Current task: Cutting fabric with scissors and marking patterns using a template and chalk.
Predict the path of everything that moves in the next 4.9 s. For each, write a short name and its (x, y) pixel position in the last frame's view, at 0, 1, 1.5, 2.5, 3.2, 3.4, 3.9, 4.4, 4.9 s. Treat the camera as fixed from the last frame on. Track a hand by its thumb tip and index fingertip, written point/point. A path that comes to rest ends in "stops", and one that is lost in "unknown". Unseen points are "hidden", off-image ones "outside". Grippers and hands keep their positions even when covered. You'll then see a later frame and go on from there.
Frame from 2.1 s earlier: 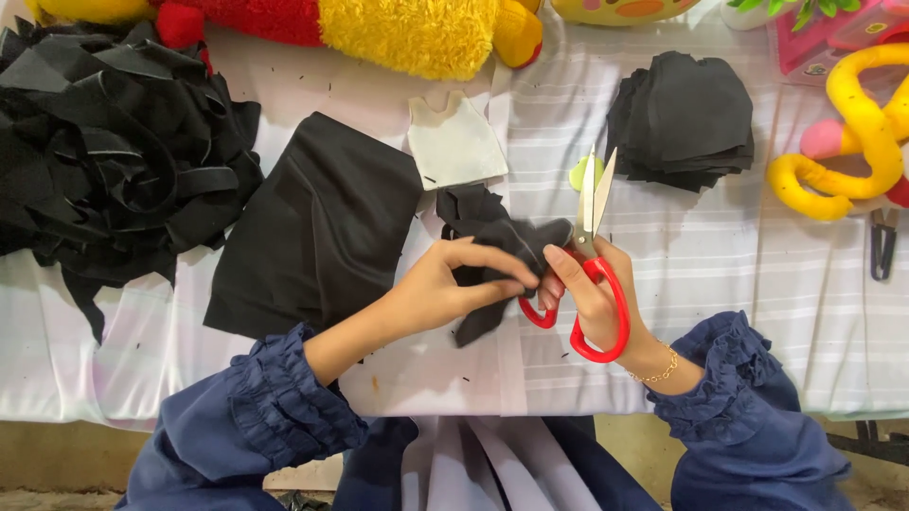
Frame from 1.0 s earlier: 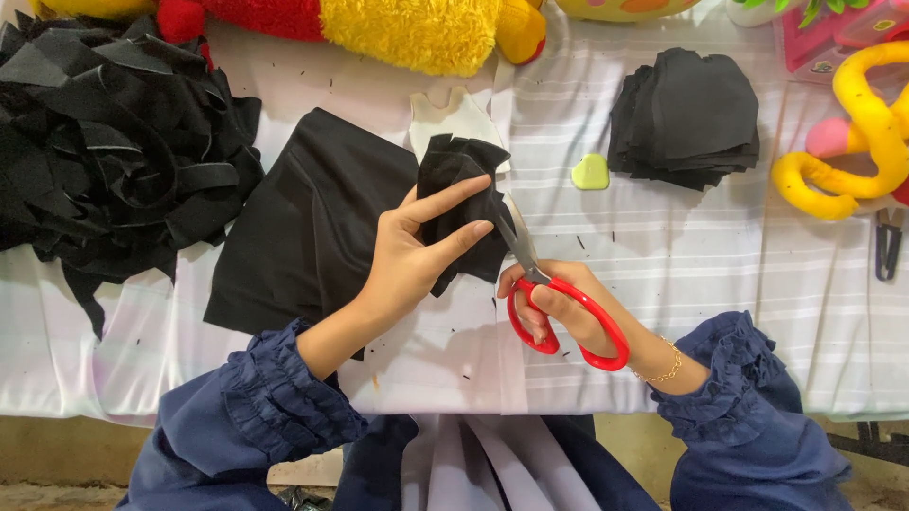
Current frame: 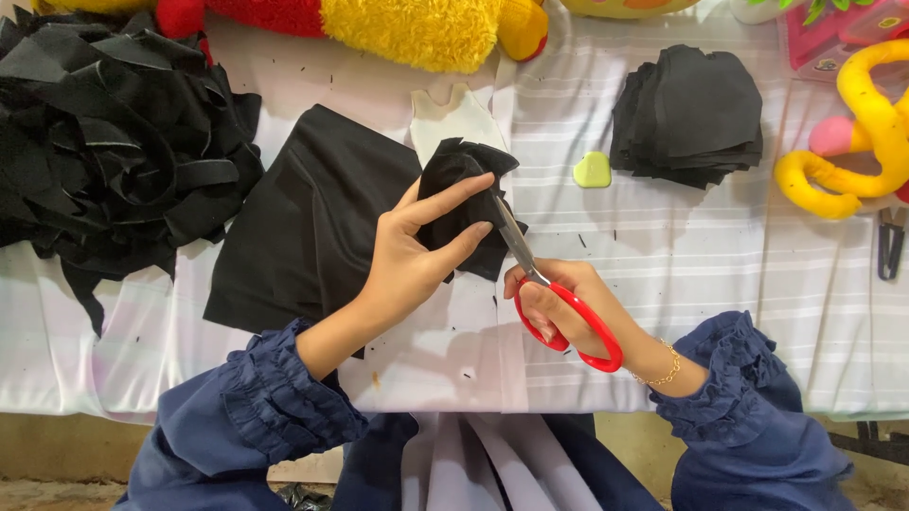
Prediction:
small black fabric cutout: (462, 203) (458, 204) (481, 226) (463, 214) (475, 241) (476, 241) (476, 246) (479, 246) (484, 255)
left hand: (487, 227)/(485, 174) (489, 226)/(476, 157) (511, 254)/(499, 164) (481, 217)/(479, 160) (509, 256)/(502, 165) (517, 265)/(505, 166) (513, 264)/(491, 157) (515, 267)/(489, 158) (518, 272)/(468, 152)
right hand: (521, 289)/(509, 310) (534, 285)/(515, 309) (542, 293)/(518, 315) (539, 292)/(518, 315) (535, 308)/(512, 320) (531, 301)/(521, 324) (528, 296)/(536, 323) (532, 302)/(535, 326) (535, 303)/(548, 324)

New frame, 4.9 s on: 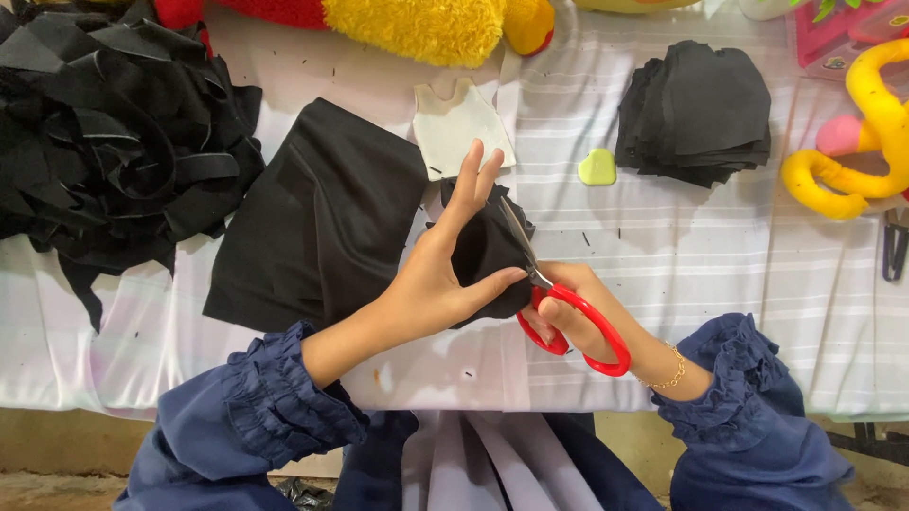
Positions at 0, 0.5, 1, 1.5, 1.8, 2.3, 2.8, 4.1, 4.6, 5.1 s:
red-handled scissors: (541, 281) (546, 278) (542, 278) (543, 278) (542, 278) (546, 274) (539, 283) (542, 279) (554, 251) (557, 263)
small black fabric cutout: (489, 253) (497, 267) (494, 255) (494, 255) (493, 255) (492, 252) (489, 265) (492, 269) (472, 243) (468, 241)
left hand: (522, 270)/(474, 148) (498, 234)/(481, 160) (490, 217)/(467, 151) (490, 218)/(458, 144) (489, 218)/(456, 145) (482, 215)/(446, 138) (496, 232)/(458, 131) (496, 238)/(456, 126) (468, 204)/(410, 122) (451, 196)/(428, 136)
right hand: (540, 302)/(552, 324) (532, 301)/(526, 317) (529, 297)/(530, 321) (528, 291)/(531, 320) (525, 285)/(535, 319) (546, 277)/(544, 318) (545, 301)/(542, 335) (527, 291)/(539, 328) (530, 257)/(555, 236) (552, 275)/(573, 258)

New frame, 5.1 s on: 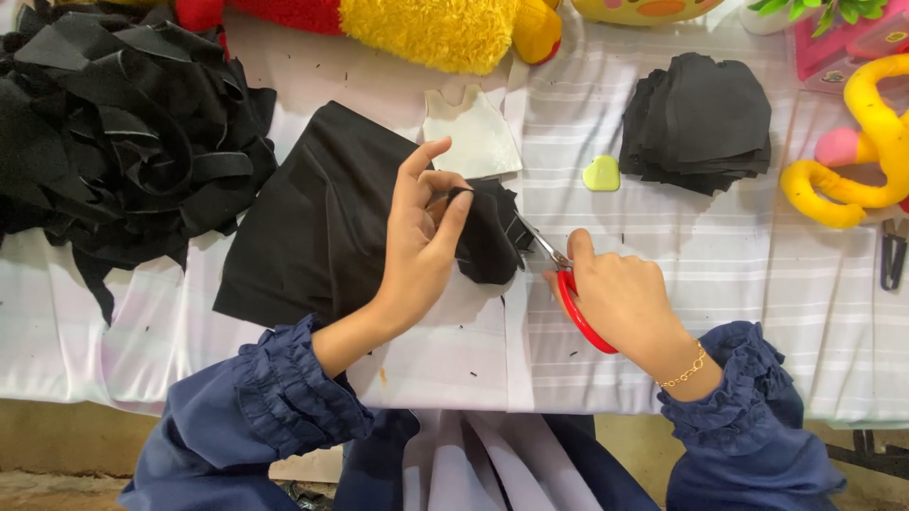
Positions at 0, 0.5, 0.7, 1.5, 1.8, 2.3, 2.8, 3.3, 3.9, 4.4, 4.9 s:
red-handled scissors: (564, 267) (566, 260) (574, 261) (564, 251) (564, 251) (564, 251) (564, 251) (564, 251) (564, 251) (549, 258) (549, 253)
small black fabric cutout: (484, 238) (476, 224) (493, 200) (525, 276) (654, 200) (715, 102) (725, 112) stops
black fabric offcuts: (514, 227) (514, 227) (514, 227) (514, 227) (514, 227) (498, 228) (500, 241) (494, 255) (432, 214) (405, 227) hidden
left hand: (463, 198)/(443, 139) (428, 188)/(412, 141) (441, 194)/(431, 149) (521, 259)/(530, 251) (500, 229)/(514, 210) (500, 243)/(521, 215) (467, 231)/(476, 221) (484, 216)/(480, 180) (448, 194)/(475, 177) (430, 213)/(460, 200) (146, 97)/(13, 51)
right hand: (558, 279)/(579, 263) (545, 277)/(590, 258) (556, 287)/(600, 247) (539, 289)/(525, 268) (662, 183)/(660, 182) (767, 96)/(729, 81) (576, 260)/(571, 193) (533, 249)/(508, 227) (521, 241)/(513, 230) (516, 240)/(510, 218) (544, 260)/(560, 253)

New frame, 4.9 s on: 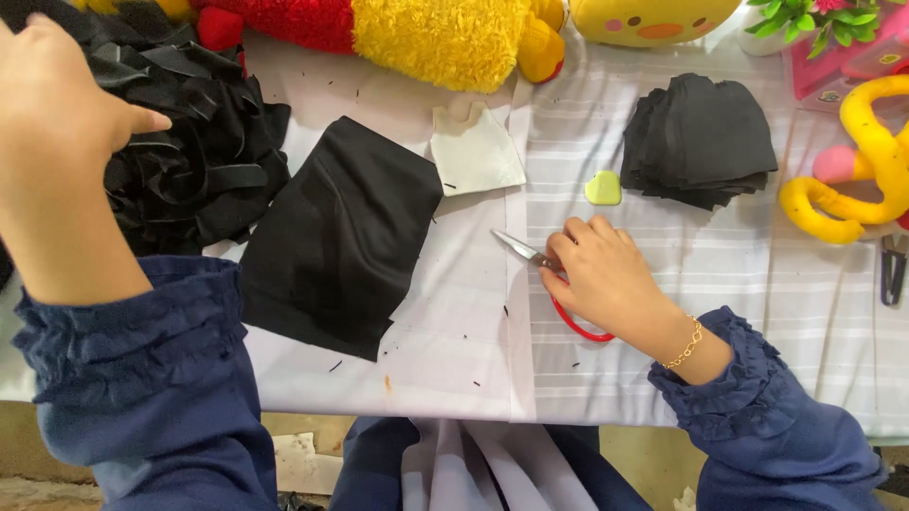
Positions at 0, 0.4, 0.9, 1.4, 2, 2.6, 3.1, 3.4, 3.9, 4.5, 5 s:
red-handled scissors: (551, 264) (606, 253) (619, 259) stops
long curved black fabric piece: (344, 234) (352, 236) (429, 191) (538, 201) (660, 200) (603, 187) (577, 183) (547, 214) (530, 219) (511, 227) (555, 262)
left hand: (165, 113)/(43, 70) (353, 200)/(297, 206) (441, 128)/(367, 172) (507, 231)/(493, 246) (484, 239)/(464, 245) (510, 179)/(509, 230) (538, 223)/(542, 218) (530, 218)/(557, 205) (518, 214)/(520, 235) (525, 259)/(533, 252) (520, 289)/(540, 267)
right hand: (546, 271)/(562, 264) (604, 254)/(621, 253) (525, 286)/(512, 255) (596, 171)/(580, 172) (739, 154)/(724, 149) (660, 144)/(656, 149) (659, 131)/(664, 156) (586, 184)/(587, 93) (577, 216)/(547, 182) (567, 261)/(550, 230) (622, 254)/(666, 268)

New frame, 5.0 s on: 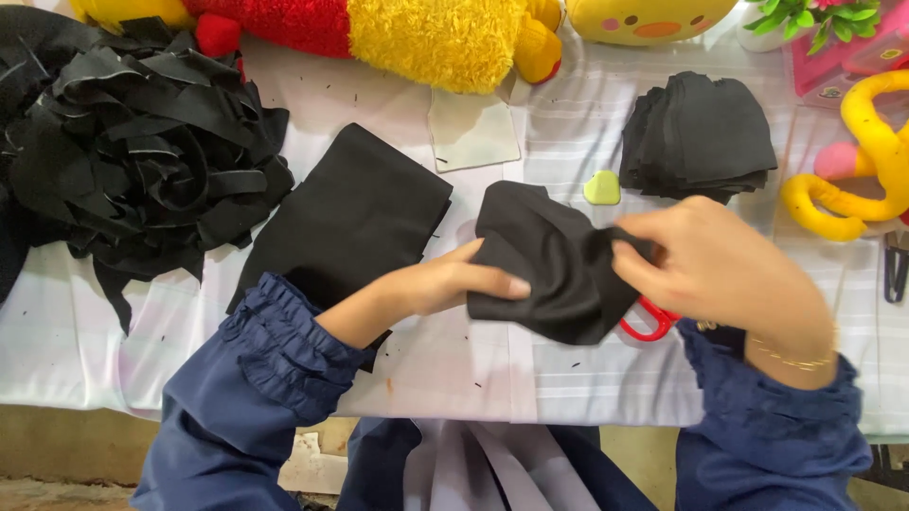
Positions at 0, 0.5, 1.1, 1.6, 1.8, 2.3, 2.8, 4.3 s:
long curved black fabric piece: (554, 265) (554, 214) (516, 198) (528, 221) (529, 221) (528, 225) (527, 223) (522, 218)
white vest-shaped template: (473, 129) (473, 129) (473, 129) (473, 129) (473, 129) (473, 129) (473, 129) (449, 125)
left hand: (519, 292)/(540, 269) (507, 180)/(522, 165) (474, 272)/(479, 263) (499, 379)/(502, 409) (510, 355)/(510, 364) (513, 346)/(510, 230) (517, 286)/(500, 209) (494, 233)/(449, 171)
right hand: (622, 256)/(666, 270) (662, 207)/(664, 199) (576, 256)/(565, 274) (613, 280)/(633, 317) (594, 268)/(603, 286) (534, 254)/(516, 224) (569, 216)/(570, 186) (504, 277)/(494, 228)

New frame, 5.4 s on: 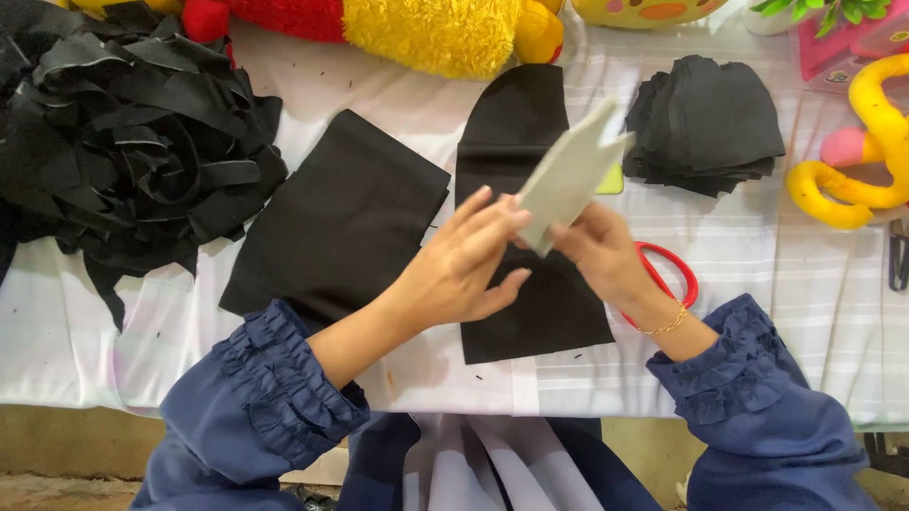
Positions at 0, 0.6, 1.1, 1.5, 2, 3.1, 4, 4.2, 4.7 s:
white vest-shaped template: (571, 177) (584, 159) (562, 176) (536, 200) (532, 206) (523, 236) (533, 280) (530, 280) (526, 288)
left hand: (530, 269)/(517, 226) (513, 303)/(504, 194) (536, 305)/(543, 289) (532, 338)/(539, 307) (536, 354)/(551, 351) (488, 241)/(496, 199) (515, 359)/(538, 246) (509, 364)/(535, 239) (486, 373)/(517, 241)
right hand: (555, 231)/(544, 209) (603, 199)/(605, 176) (590, 197)/(566, 192) (568, 203)/(545, 197) (566, 208)/(542, 201) (554, 230)/(545, 209) (559, 282)/(559, 218) (546, 321)/(546, 217) (543, 351)/(539, 232)

